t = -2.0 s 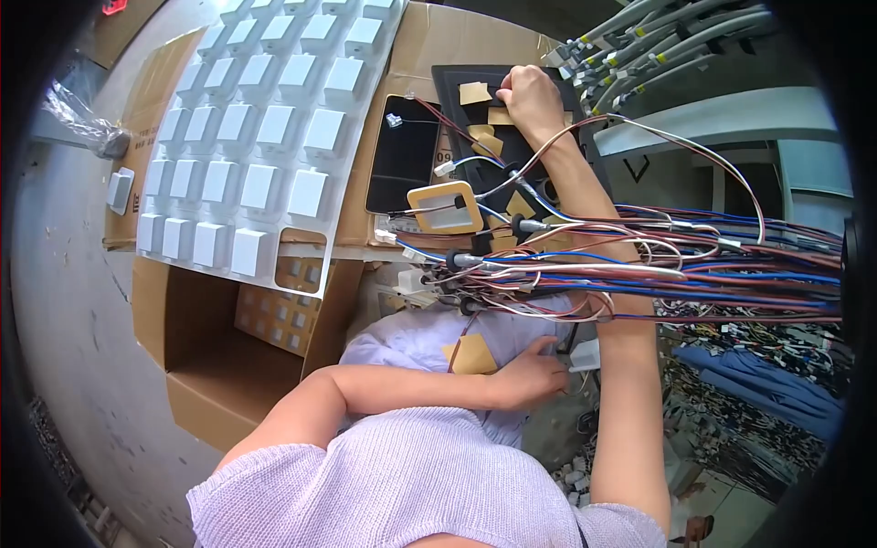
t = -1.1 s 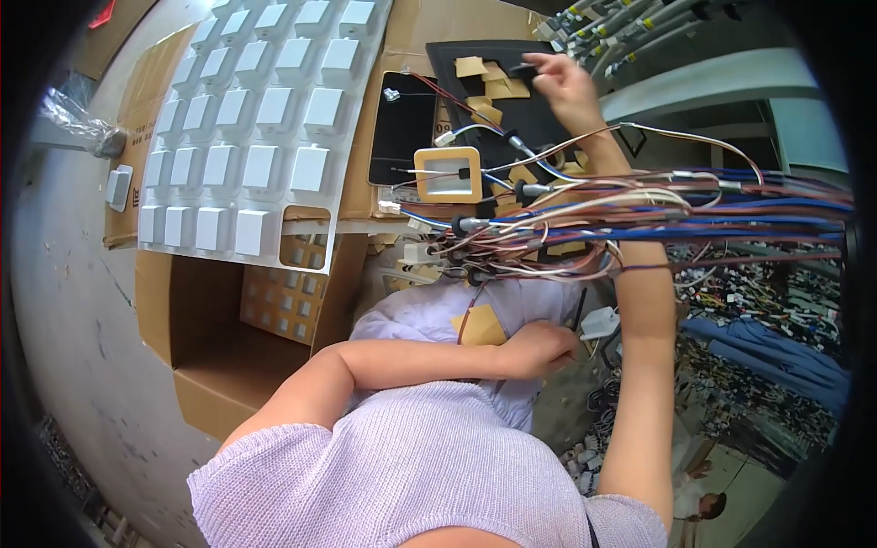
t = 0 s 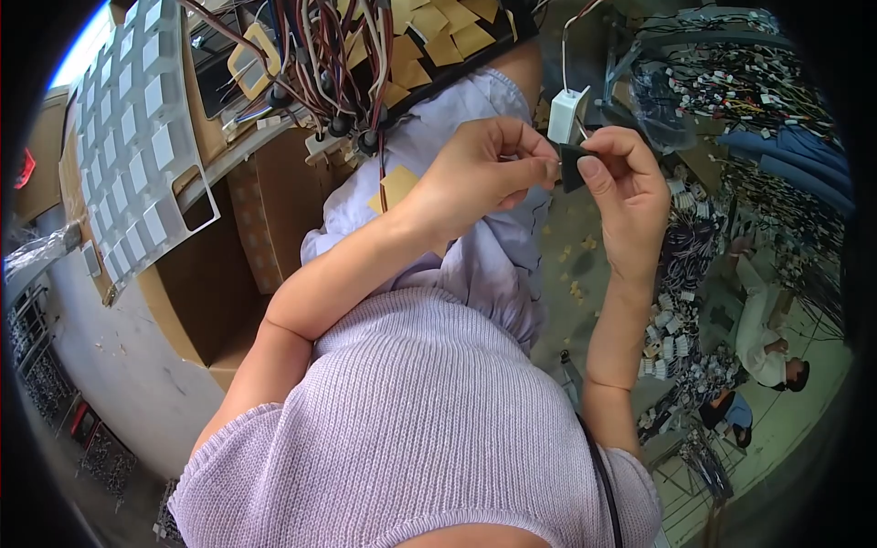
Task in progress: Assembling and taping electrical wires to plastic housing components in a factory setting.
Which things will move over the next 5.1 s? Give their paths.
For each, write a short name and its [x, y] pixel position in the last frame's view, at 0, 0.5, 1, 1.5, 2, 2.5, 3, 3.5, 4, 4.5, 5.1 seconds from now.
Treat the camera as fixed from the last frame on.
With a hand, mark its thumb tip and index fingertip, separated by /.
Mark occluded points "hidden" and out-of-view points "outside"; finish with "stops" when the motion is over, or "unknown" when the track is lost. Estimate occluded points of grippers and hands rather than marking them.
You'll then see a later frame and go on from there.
white square housing with tan rim: [567, 116] [561, 124] [543, 151] [521, 185] [422, 268] [452, 324] [446, 347] [439, 341] [440, 349] [442, 340] [451, 345]
multicolored wire harness: [582, 132] [536, 157] [565, 157] [489, 290] [475, 223] [487, 294] [491, 323] [496, 327] [484, 322] [567, 242] [496, 331]
black foam tape piece: [573, 167] [550, 166] [541, 149] [518, 253] hidden hidden hidden hidden hidden hidden [486, 332]
left hand: [555, 168]/[552, 165] [537, 156]/[530, 151] [525, 166]/[529, 131] [468, 118]/[521, 113] [451, 268]/[467, 239] [475, 331]/[486, 291] [468, 364]/[488, 331] [469, 357]/[481, 323] [456, 373]/[478, 337] [464, 356]/[479, 319] [459, 372]/[484, 324]
right hand: [585, 160]/[590, 148] [564, 157]/[590, 108] [542, 173]/[556, 134] [524, 241]/[526, 235] [478, 227]/[484, 203] [496, 297]/[494, 269] [504, 320]/[510, 311] [518, 329]/[525, 328] [508, 311]/[516, 313] [506, 339]/[498, 321] [499, 330]/[503, 326]

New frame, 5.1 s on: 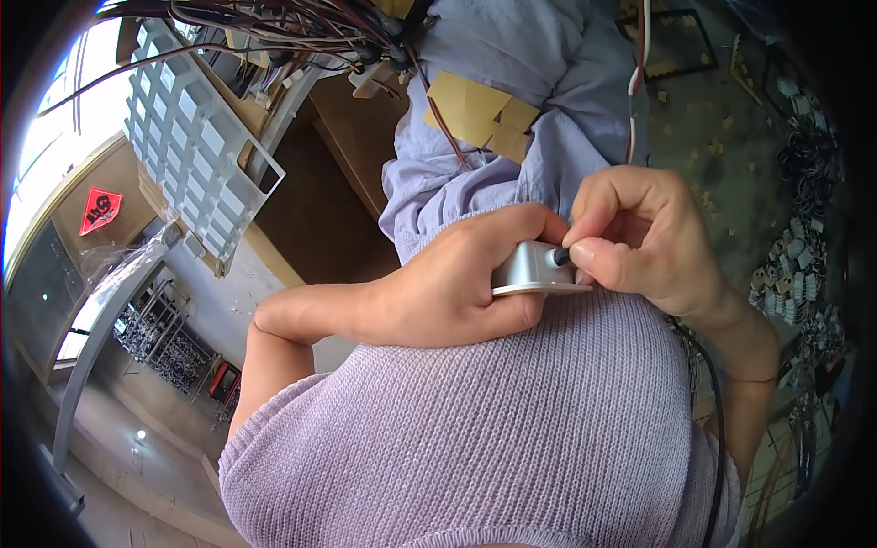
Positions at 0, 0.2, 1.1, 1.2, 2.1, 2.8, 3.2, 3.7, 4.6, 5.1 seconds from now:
white square housing with tan rim: [536, 270] [533, 260] [479, 36] [480, 21] [501, 118] [397, 295] [378, 209] [243, 216] hidden hidden
multicolored wire harness: [567, 255] [586, 237] outside outside [571, 58] [315, 25] [184, 341] [137, 111] hidden hidden
multicolored wire harness: hidden hidden hidden hidden hidden hidden hidden hidden outside [451, 85]
black foam tape piece: [559, 256] [554, 245] outside outside hidden hidden hidden hidden hidden hidden
left hand: [530, 306]/[563, 245] [533, 299]/[563, 240] outside outside [507, 150]/[540, 101] [112, 121]/[155, 77] [104, 405]/[103, 403] [755, 146]/[761, 81] [478, 50]/[444, 14] [386, 165]/[378, 162]
right hand: [576, 253]/[581, 248] [595, 255]/[559, 219] [539, 110]/[580, 76] [497, 127]/[526, 99] [530, 152]/[509, 74] unknown

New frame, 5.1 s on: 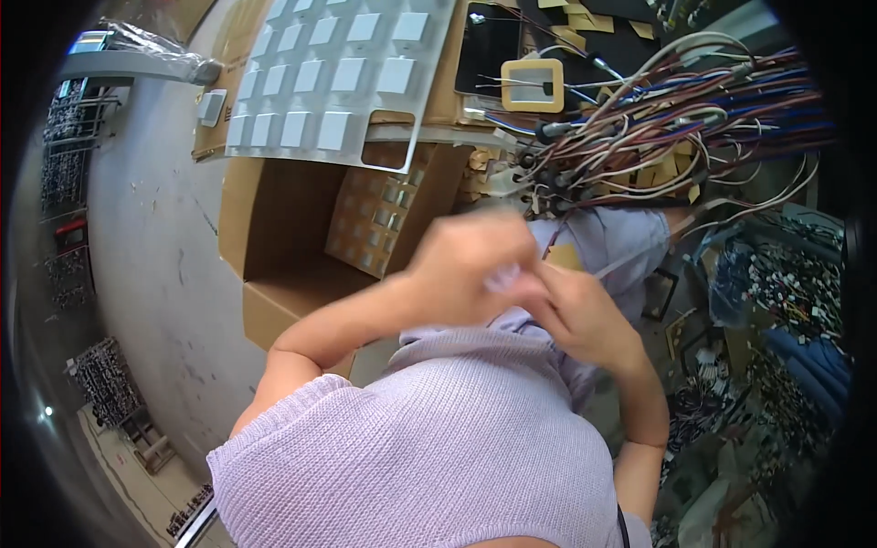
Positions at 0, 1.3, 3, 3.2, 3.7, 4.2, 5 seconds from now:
white square housing with tan rim: [396, 75] [523, 230] [596, 273] [596, 286] [659, 266] [672, 286] [667, 290]
multicolored wire harness: [603, 271] [570, 242] [626, 277] [631, 293] [639, 287] [630, 304] [641, 309]
left hand: [528, 271]/[524, 264] [532, 224]/[535, 198] [585, 312]/[602, 279] [586, 323]/[602, 293] [620, 284]/[635, 280] [625, 303]/[634, 292] [632, 301]/[636, 292]
right hand: [521, 304]/[527, 291] [540, 264]/[575, 191] [633, 288]/[639, 278] [622, 304]/[647, 265] [641, 308]/[653, 284] [635, 310]/[635, 314] [645, 312]/[645, 316]

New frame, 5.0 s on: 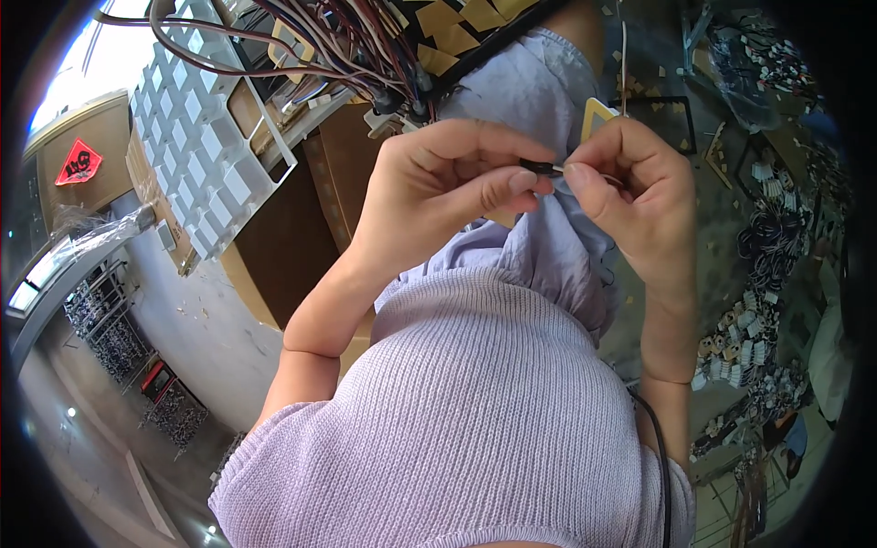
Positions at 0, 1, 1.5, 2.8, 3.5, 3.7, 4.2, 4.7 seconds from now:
white square housing with tan rim: [599, 122] [622, 126] [611, 127] [618, 117] [622, 111] stops
multicolored wire harness: [562, 170] [556, 193] [557, 197] [566, 140] [594, 151] stops
left hand: [527, 170]/[540, 152] [437, 93]/[606, 173] [459, 126]/[603, 186] [552, 152]/[554, 140] [573, 161]/[573, 149] stops
right hand: [574, 170]/[582, 174] [558, 195]/[565, 194] [559, 197]/[570, 201] [578, 142]/[583, 133] outside outside outside outside

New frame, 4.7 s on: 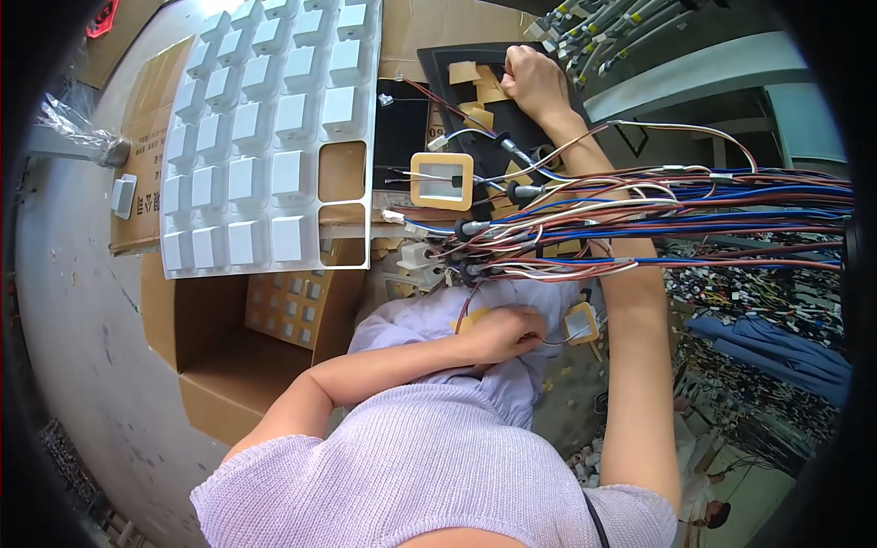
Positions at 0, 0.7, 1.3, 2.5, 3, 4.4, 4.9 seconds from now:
white square housing with tan rim: [581, 323] [586, 315] [593, 333] [609, 336] [614, 345] [502, 431] [507, 447]
multicolored wire harness: [555, 341] [569, 333] [579, 347] [576, 345] [557, 336] [527, 422] [533, 442]
black foam tape piece: hidden [630, 299] [613, 356] [586, 347] [562, 338] [532, 421] [533, 439]
left hand: [535, 344]/[538, 337] [557, 336]/[554, 333] [571, 351]/[564, 345] [578, 358]/[585, 332] [546, 333]/[555, 321] [510, 428]/[518, 416] [516, 458]/[520, 441]
right hand: [503, 72]/[513, 68] [635, 293]/[640, 279] [620, 362]/[629, 350] [591, 354]/[605, 345] [563, 355]/[575, 341] [539, 427]/[549, 417] [540, 442]/[552, 437]

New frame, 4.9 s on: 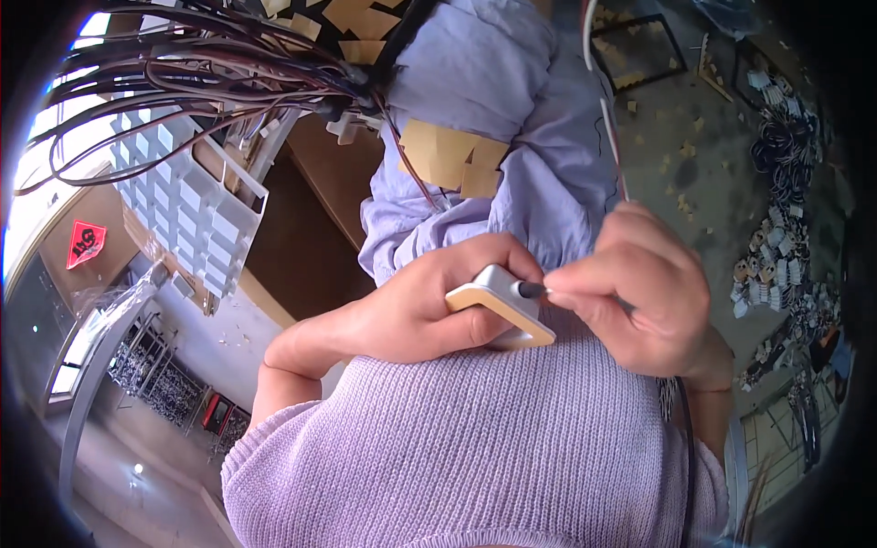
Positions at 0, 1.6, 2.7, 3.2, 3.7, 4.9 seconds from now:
white square housing with tan rim: [502, 308] [472, 140] [456, 262] [358, 316] [256, 285] hidden
multicolored wire harness: [547, 289] [487, 71] outside [133, 394] [160, 209] hidden
black foam tape piece: [530, 289] hidden [450, 218] hidden hidden hidden
left hand: [517, 329]/[538, 287] [477, 131]/[491, 87] [177, 177]/[215, 131] [99, 435]/[116, 441] [149, 260]/[108, 313] [194, 175]/[177, 159]
right hand: [561, 288]/[568, 277] [507, 245]/[472, 185] unknown

